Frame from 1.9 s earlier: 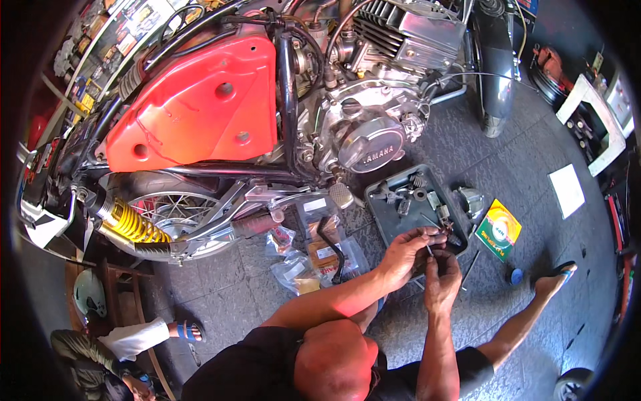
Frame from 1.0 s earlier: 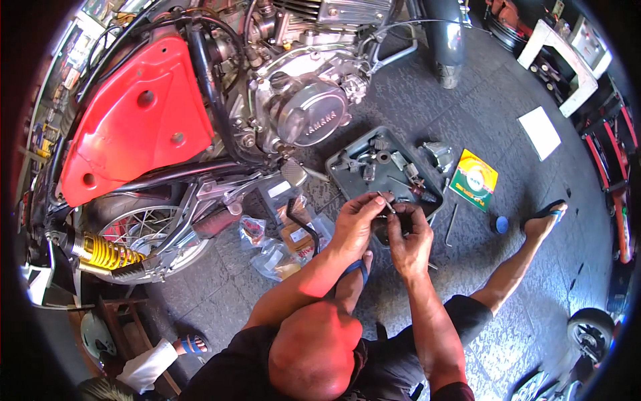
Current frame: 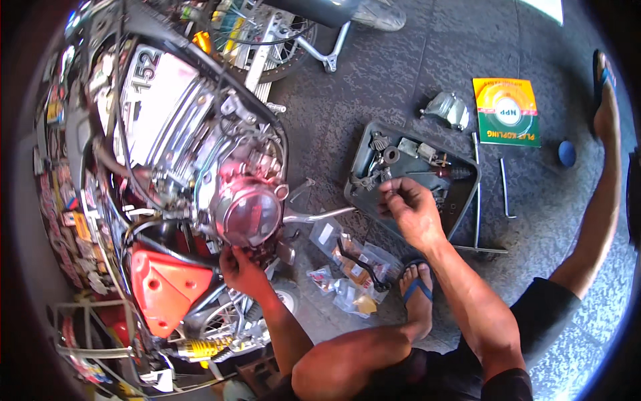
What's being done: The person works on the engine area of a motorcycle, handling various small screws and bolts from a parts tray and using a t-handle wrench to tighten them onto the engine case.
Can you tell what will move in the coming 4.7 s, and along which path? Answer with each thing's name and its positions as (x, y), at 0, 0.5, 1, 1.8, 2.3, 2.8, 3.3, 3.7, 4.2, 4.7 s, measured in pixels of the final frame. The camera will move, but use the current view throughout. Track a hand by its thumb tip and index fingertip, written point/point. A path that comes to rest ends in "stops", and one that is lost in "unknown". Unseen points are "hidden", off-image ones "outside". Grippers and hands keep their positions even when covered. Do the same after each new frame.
handful of long silver bolts: hidden hidden hidden (403, 270) (401, 283) (401, 280) (411, 279) (447, 272) (516, 257) (552, 239)
left hand: (235, 247)/(231, 244) (234, 255)/(226, 255) (236, 260)/(229, 259) (382, 268)/(386, 267) (388, 278)/(387, 277) (386, 276)/(384, 271) (385, 270)/(386, 265) (390, 260)/(390, 255) (458, 132)/(432, 106) (466, 124)/(439, 93)
right hand: (388, 195)/(380, 191) (290, 153)/(281, 141) (296, 154)/(296, 146) (410, 243)/(390, 253) (418, 248)/(388, 266) (418, 244)/(386, 264) (431, 240)/(394, 263) (462, 240)/(436, 259) (531, 235)/(515, 241) (566, 221)/(553, 222)

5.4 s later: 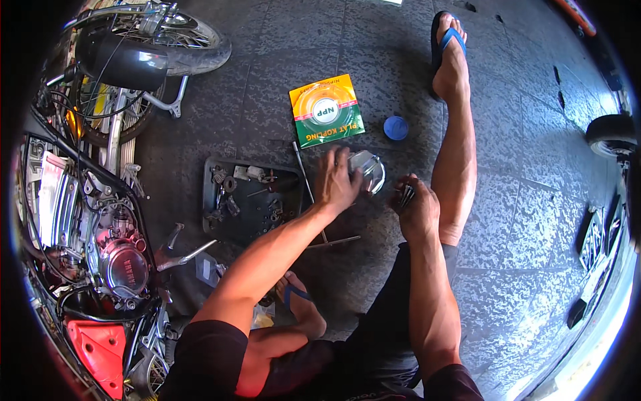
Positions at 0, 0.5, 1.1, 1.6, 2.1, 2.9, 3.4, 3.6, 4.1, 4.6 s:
handful of long silver bolts: (406, 195) hidden hidden hidden (323, 238) (304, 244) (304, 246) (303, 247) (300, 245) (291, 246)
left hand: (359, 171)/(346, 147) (340, 168)/(336, 160) (376, 162)/(375, 155) (362, 165)/(368, 169) (303, 214)/(336, 217) (275, 221)/(318, 217) (273, 224)/(318, 220) (271, 225)/(318, 220) (269, 225)/(311, 223) (261, 227)/(298, 227)
right hand: (416, 177)/(404, 178) (386, 187)/(390, 183) (376, 196)/(382, 194) (395, 189)/(394, 185) (336, 234)/(336, 221) (323, 258)/(317, 224) (321, 262)/(315, 228) (321, 261)/(315, 228) (383, 209)/(376, 201) (392, 189)/(393, 181)

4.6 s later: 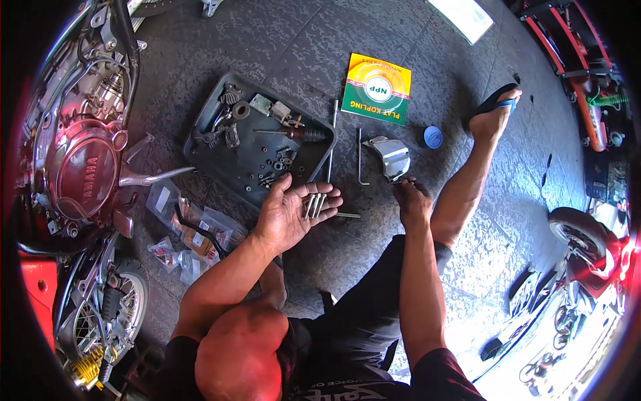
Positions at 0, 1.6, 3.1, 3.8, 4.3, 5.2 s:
handful of long silver bolts: (314, 206) (313, 204) (307, 202) (297, 208) (291, 212) (290, 216)
right hand: (402, 185)/(404, 178) (421, 176)/(416, 177) (386, 133)/(384, 129) (376, 143)/(382, 137) (353, 174)/(356, 166) (299, 233)/(299, 199)

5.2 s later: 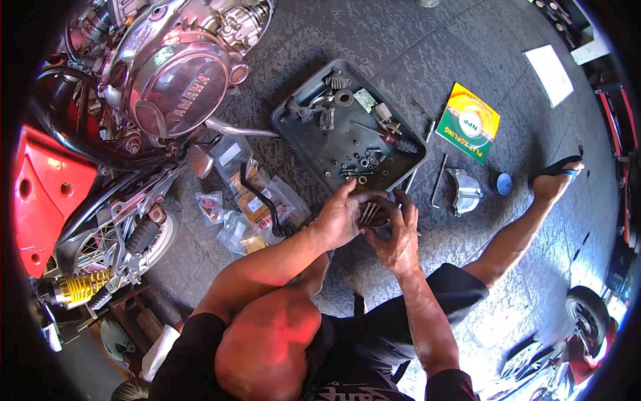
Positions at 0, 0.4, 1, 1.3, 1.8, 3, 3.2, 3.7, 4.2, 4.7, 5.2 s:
handful of long silver bolts: (369, 213) (368, 217) (340, 239) (342, 231) (341, 239) (359, 198) (367, 204) (376, 206) (386, 202) (382, 202) (361, 203)
left hand: (350, 177)/(388, 195) (354, 180)/(387, 201) (347, 224)/(353, 234) (344, 212)/(358, 225) (349, 227)/(353, 235) (357, 184)/(369, 185) (369, 190)/(377, 189) (379, 191)/(388, 193) (380, 169)/(397, 187) (369, 167)/(398, 186) (359, 184)/(371, 186)
right hand: (369, 231)/(384, 200) (372, 236)/(386, 206) (400, 219)/(402, 212) (395, 221)/(396, 215) (389, 222)/(390, 216) (373, 211)/(379, 183) (389, 210)/(391, 182) (404, 202)/(403, 186) (413, 205)/(412, 189) (400, 210)/(402, 189) (390, 200)/(389, 189)

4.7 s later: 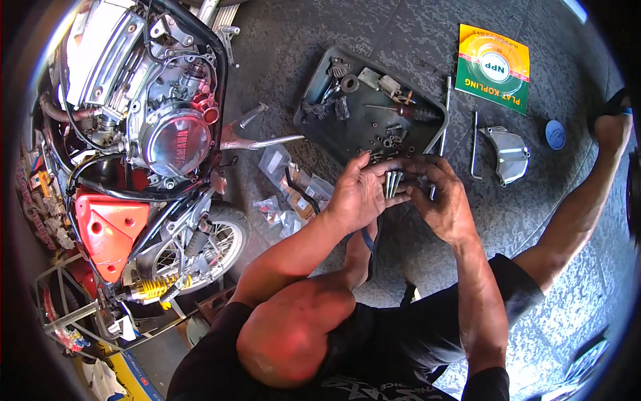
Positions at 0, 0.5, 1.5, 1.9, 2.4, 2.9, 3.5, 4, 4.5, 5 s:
T-handle socket wrench: (444, 140) (444, 140) (444, 140) (444, 140) (444, 140) (444, 140) (444, 140) (448, 152) (304, 103) (269, 102)
handful of long silver bolts: (392, 184) (381, 188) (326, 191) (323, 189) (326, 190) (328, 185) hidden hidden hidden hidden
left hand: (366, 151)/(410, 163) (374, 168)/(391, 168) (309, 173)/(332, 174) (305, 173)/(328, 174) (305, 171)/(330, 173) (304, 165)/(331, 165) (362, 166)/(372, 170) (375, 162)/(385, 166) (309, 111)/(346, 123) (265, 99)/(301, 99)
right hand: (416, 191)/(412, 166) (404, 181)/(401, 168) (233, 59)/(232, 54) (231, 68)/(228, 62) (222, 65)/(221, 60) (219, 64)/(225, 65) (443, 198)/(452, 202) (441, 199)/(450, 198) (374, 178)/(371, 145) (323, 148)/(321, 126)

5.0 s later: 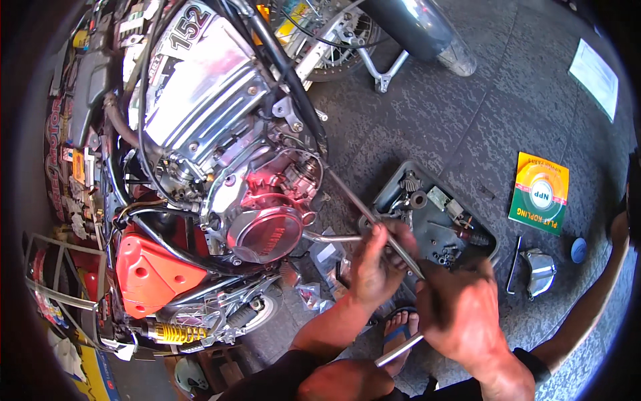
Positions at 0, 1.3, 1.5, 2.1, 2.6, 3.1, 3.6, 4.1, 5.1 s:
T-handle socket wrench: (381, 230) (416, 205) (420, 211) (393, 216) (389, 229) (390, 231) (385, 228) (392, 225) (391, 229)
left hand: (381, 229)/(411, 236) (448, 240)/(465, 257) (442, 240)/(461, 253) (445, 257)/(459, 263) (424, 261)/(435, 271) (415, 257)/(424, 267) (413, 253)/(423, 261) (416, 244)/(428, 250) (403, 243)/(415, 250)
right hand: (429, 288)/(428, 267) (467, 323)/(461, 307) (482, 295)/(478, 268) (488, 303)/(458, 286) (466, 323)/(466, 276) (459, 295)/(417, 317) (435, 310)/(455, 278) (462, 281)/(457, 301) (474, 273)/(459, 300)

